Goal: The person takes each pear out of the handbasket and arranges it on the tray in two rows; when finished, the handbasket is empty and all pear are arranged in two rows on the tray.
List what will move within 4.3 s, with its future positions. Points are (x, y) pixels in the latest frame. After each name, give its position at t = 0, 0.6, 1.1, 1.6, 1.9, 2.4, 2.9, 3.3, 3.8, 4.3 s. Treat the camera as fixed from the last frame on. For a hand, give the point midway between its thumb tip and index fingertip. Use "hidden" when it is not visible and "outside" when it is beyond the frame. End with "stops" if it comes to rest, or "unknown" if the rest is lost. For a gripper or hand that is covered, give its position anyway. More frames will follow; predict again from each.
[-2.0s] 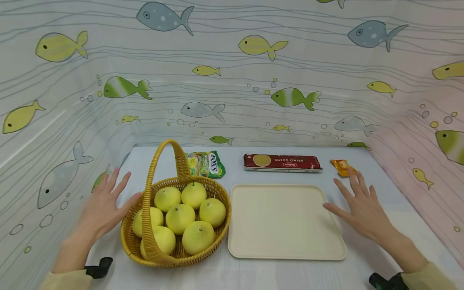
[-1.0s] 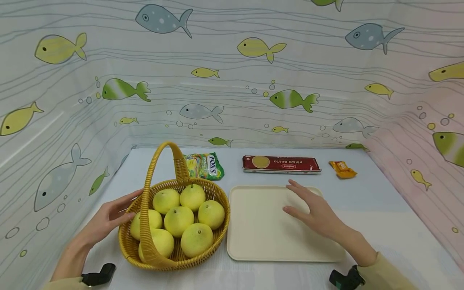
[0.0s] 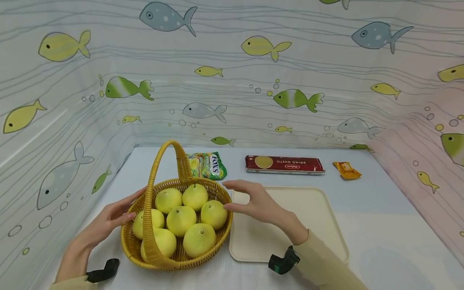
right hand: (220, 198) (208, 207) (205, 210) (206, 213) (206, 214) (205, 215) (206, 214) (206, 214) (208, 211) (210, 206)

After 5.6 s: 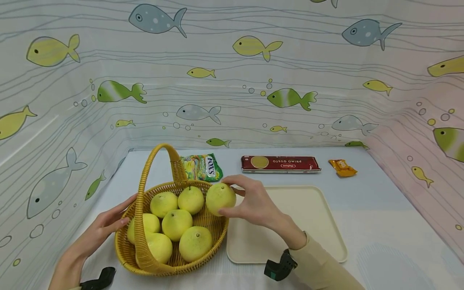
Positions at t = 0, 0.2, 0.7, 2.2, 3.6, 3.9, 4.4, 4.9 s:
yellow-green pear: (220, 199) (223, 197) (232, 190) (241, 193) stops
right hand: (214, 200) (216, 197) (225, 190) (234, 191) stops

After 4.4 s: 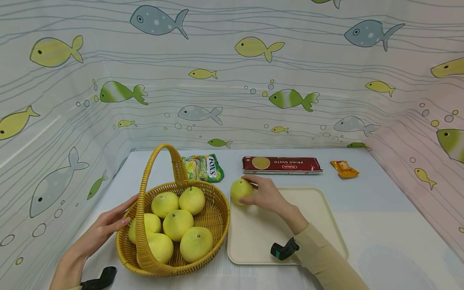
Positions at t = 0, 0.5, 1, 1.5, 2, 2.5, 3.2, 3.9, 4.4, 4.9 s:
right hand: (236, 190) (236, 190) (237, 186) (227, 187) (215, 200) (203, 214) (192, 233) (189, 239) (185, 244) (185, 245)

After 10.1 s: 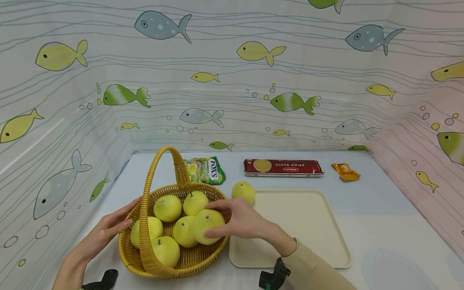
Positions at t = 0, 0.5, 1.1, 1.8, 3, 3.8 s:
yellow-green pear: (209, 226) (212, 222) (218, 214) (225, 209) (253, 187) (267, 180)
right hand: (199, 223) (202, 219) (211, 211) (217, 206) (248, 182) (263, 176)

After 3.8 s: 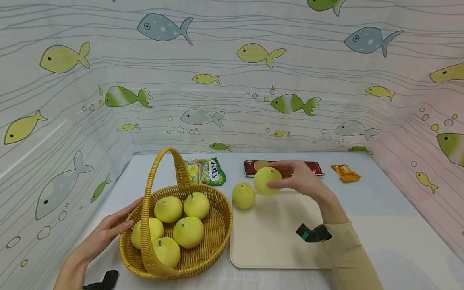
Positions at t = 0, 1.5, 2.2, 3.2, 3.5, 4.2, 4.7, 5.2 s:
yellow-green pear: (268, 181) (270, 195) stops
right hand: (263, 177) (263, 190) (264, 192) (263, 192) (264, 190) (267, 172) (256, 174) (246, 179)

